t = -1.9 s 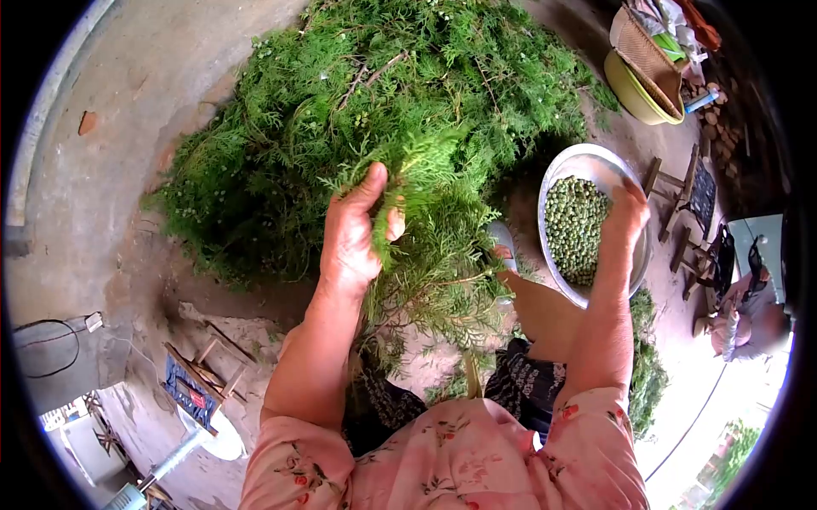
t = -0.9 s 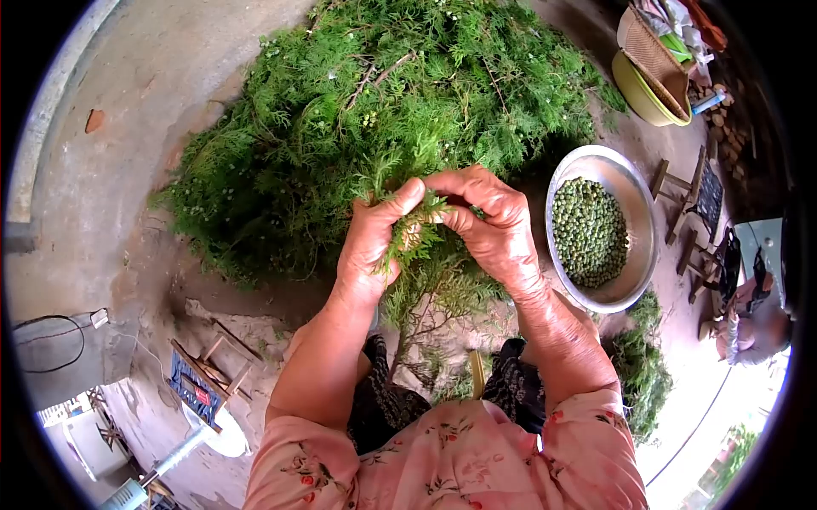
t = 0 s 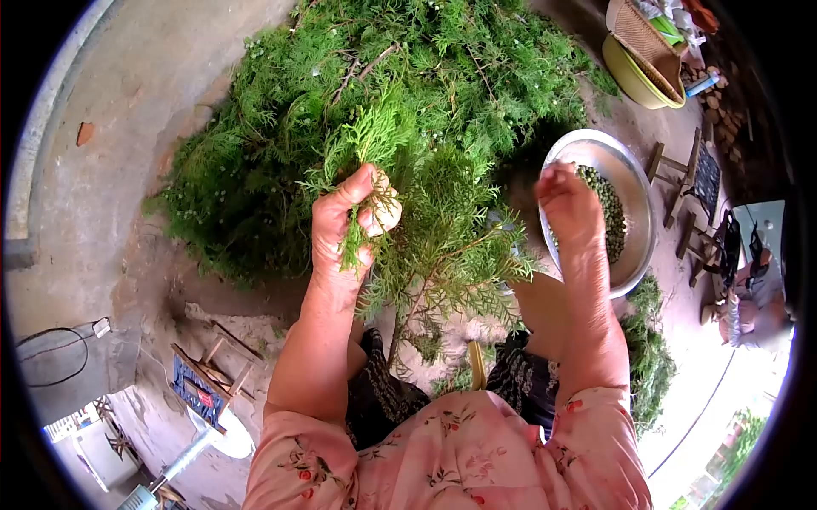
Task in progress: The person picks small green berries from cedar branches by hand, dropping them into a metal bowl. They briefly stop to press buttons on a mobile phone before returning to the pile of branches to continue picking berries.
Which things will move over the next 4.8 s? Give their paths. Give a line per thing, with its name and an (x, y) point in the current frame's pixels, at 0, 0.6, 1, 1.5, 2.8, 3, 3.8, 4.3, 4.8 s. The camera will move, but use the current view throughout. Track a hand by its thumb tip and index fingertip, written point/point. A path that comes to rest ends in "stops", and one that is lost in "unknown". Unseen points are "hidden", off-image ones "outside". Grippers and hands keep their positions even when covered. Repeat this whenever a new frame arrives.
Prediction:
leafy cedar branch with green berries: (428, 223) (410, 215) (393, 201) (404, 182) (420, 191) (422, 190) (420, 226) (421, 237) (419, 223)
left hand: (354, 168)/(364, 199) (334, 156)/(343, 164) (335, 154)/(340, 156) (356, 154)/(341, 153) (405, 179)/(393, 155) (403, 178)/(383, 158) (416, 205)/(418, 199) (438, 212)/(435, 196) (423, 195)/(421, 175)
right hand: (571, 162)/(557, 161) (513, 189)/(488, 196) (431, 236)/(434, 195) (426, 226)/(431, 194) (480, 173)/(484, 154) (490, 165)/(493, 144) (420, 204)/(418, 178) (428, 188)/(426, 187) (481, 148)/(472, 143)

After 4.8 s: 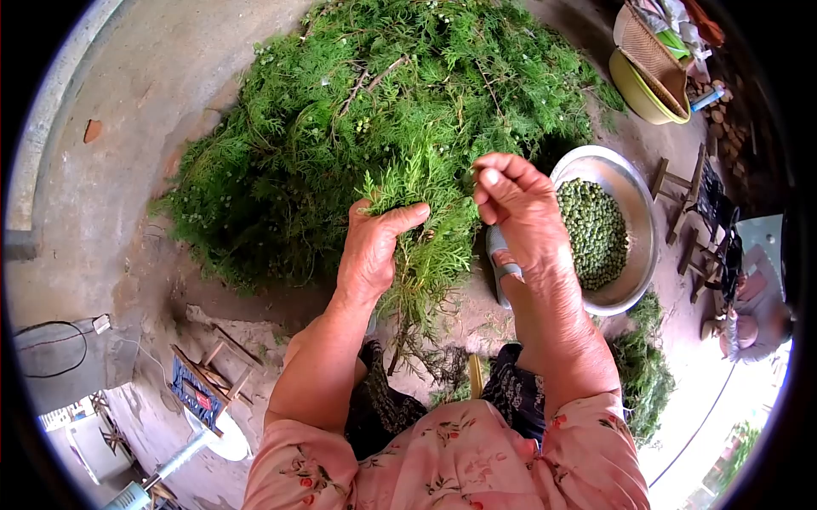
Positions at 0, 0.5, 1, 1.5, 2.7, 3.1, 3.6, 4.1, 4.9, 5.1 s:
leafy cedar branch with green berries: (424, 242) (431, 240) (449, 252) (443, 252) (400, 308) (370, 372) (326, 406) (348, 391) (366, 404) (365, 412)
left hand: (428, 215)/(427, 194) (426, 214)/(431, 192) (454, 222)/(445, 212) (451, 229)/(438, 216) (326, 250)/(335, 277) (251, 316)/(277, 334) (244, 374)/(273, 395) (285, 434)/(263, 406) (343, 415)/(342, 403) (353, 425)/(348, 411)
right hand: (487, 170)/(478, 164) (455, 191)/(456, 178) (471, 184)/(470, 177) (532, 152)/(527, 146) (649, 249)/(654, 233) (520, 369)/(512, 346) (359, 439)/(358, 430) (345, 434)/(344, 426) (364, 424)/(370, 410) (366, 433)/(369, 420)

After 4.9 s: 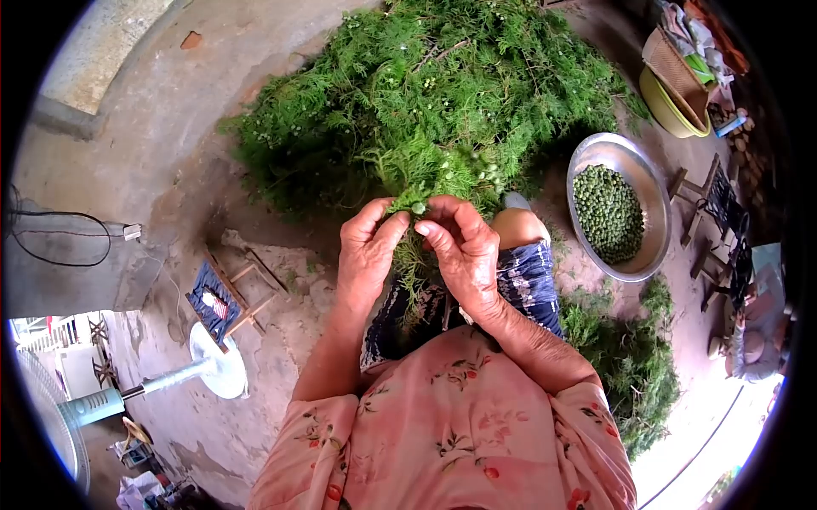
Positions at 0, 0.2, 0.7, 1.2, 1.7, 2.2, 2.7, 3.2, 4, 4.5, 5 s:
leafy cedar branch with green berries: (428, 204) (427, 204) (429, 209) (427, 211) (440, 211) (441, 205) (448, 197) (457, 193) (452, 199) stops
left hand: (405, 215)/(406, 206) (413, 222)/(411, 210) (419, 232)/(419, 219) (414, 229)/(415, 218) (408, 223)/(406, 212) (398, 222)/(397, 212) (434, 204)/(441, 190) (428, 184)/(413, 177) (436, 199)/(435, 202) (446, 199)/(443, 205) (437, 191)/(427, 214)
right hand: (420, 228)/(430, 210) (424, 226)/(430, 212) (441, 227)/(435, 222) (434, 218)/(424, 209) (511, 182)/(498, 186) (515, 192)/(505, 187) (417, 250)/(426, 240) (421, 253)/(429, 246) (461, 189)/(454, 200) (445, 193)/(453, 183) (505, 174)/(499, 175)

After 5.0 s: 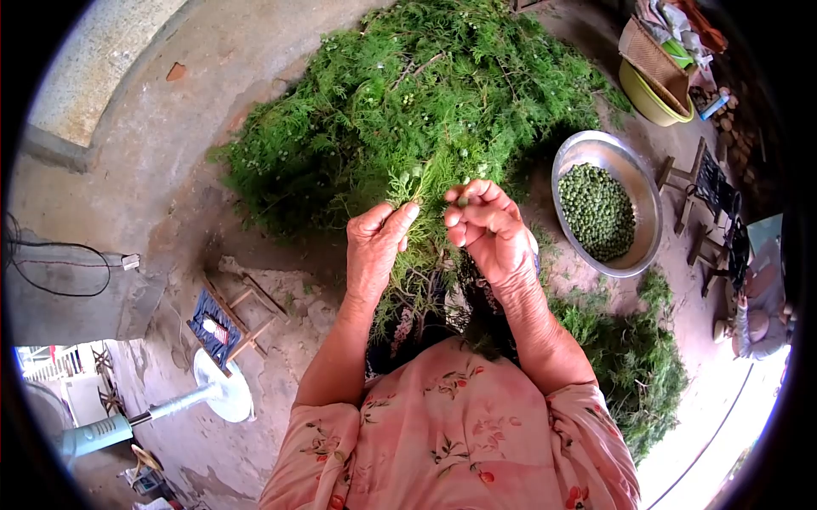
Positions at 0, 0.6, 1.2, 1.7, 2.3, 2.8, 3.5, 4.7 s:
leafy cedar branch with green berries: (428, 214) (430, 207) (425, 216) (426, 214) (425, 219) (401, 220) (405, 232) (452, 127)
left hand: (413, 209)/(405, 231) (428, 208)/(420, 201) (420, 208)/(420, 200) (426, 211)/(422, 203) (424, 214)/(421, 204) (351, 192)/(356, 186) (366, 213)/(332, 181) (454, 127)/(441, 121)
right hand: (475, 186)/(470, 187) (437, 199)/(434, 177) (438, 204)/(433, 203) (459, 191)/(452, 177) (474, 173)/(460, 190) (642, 197)/(639, 187) (456, 234)/(448, 232) (456, 123)/(455, 125)

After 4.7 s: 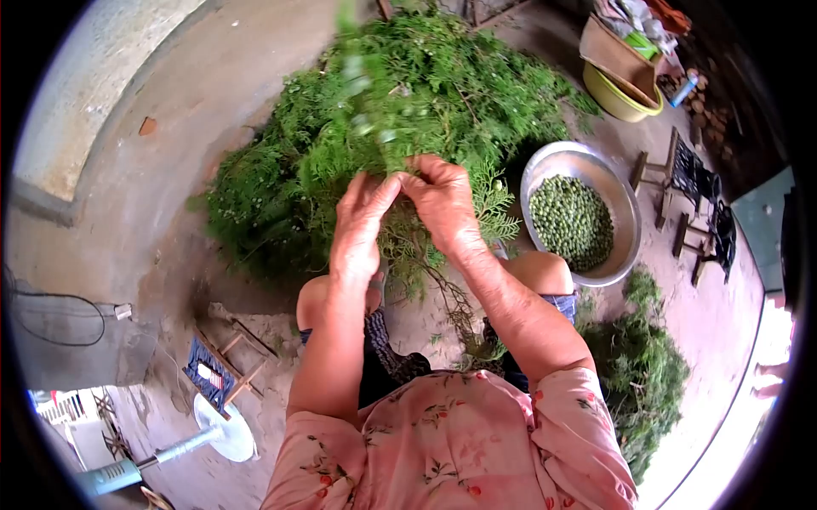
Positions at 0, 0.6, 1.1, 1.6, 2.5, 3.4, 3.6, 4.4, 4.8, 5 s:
leafy cedar branch with green berries: (396, 178) (388, 201) (373, 214) (367, 251) (386, 259) (384, 255) (397, 256) (400, 249) (423, 256) (429, 247)
left hand: (395, 181)/(386, 172) (392, 199)/(373, 178) (371, 214)/(342, 197) (360, 241)/(336, 231) (382, 253)/(350, 238) (354, 223)/(316, 221) (361, 232)/(322, 227) (410, 250)/(388, 228) (434, 257)/(415, 237) (442, 262)/(427, 242)
right hand: (399, 174)/(399, 175) (479, 162)/(472, 147) (502, 240)/(500, 225) (468, 255)/(457, 249) (474, 232)/(460, 247) (450, 313)/(448, 273) (456, 291)/(447, 287) (475, 276)/(471, 260) (485, 249)/(486, 240) (514, 221)/(511, 213)

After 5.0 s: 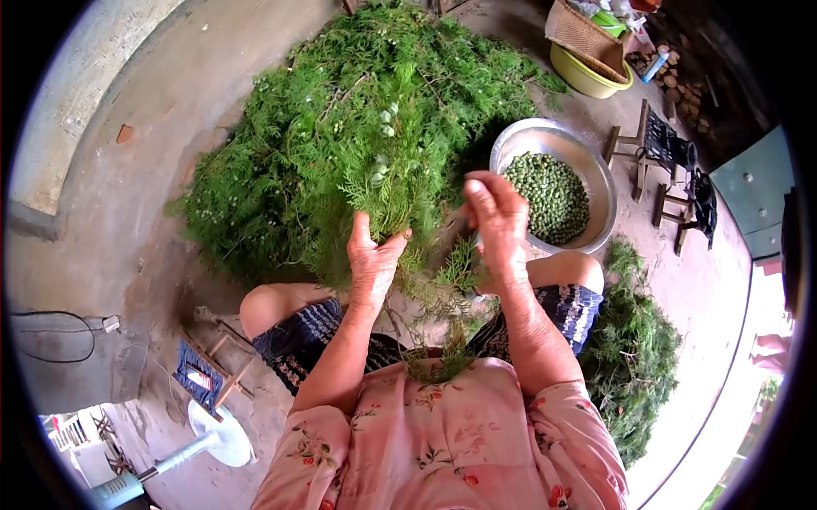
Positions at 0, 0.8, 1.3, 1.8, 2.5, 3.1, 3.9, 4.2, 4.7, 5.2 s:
leafy cedar branch with green berries: (393, 217) (418, 249) (435, 252) (445, 257) (471, 270) (452, 273) (430, 268) (427, 274) (420, 278) (406, 278)
left hand: (407, 231)/(391, 212) (405, 225)/(396, 205) (416, 222)/(423, 230) (440, 232)/(428, 241) (461, 236)/(453, 237) (448, 248)/(443, 247) (440, 243)/(439, 236) (434, 250)/(432, 243) (426, 256)/(422, 249) (413, 260)/(409, 247)
right hand: (472, 181)/(470, 175) (433, 211)/(439, 229) (434, 224)/(439, 222) (468, 209)/(464, 218) (481, 226)/(482, 238) (466, 226)/(461, 238) (447, 230)/(448, 225) (466, 224)/(454, 236) (452, 232)/(447, 222) (579, 176)/(570, 170)

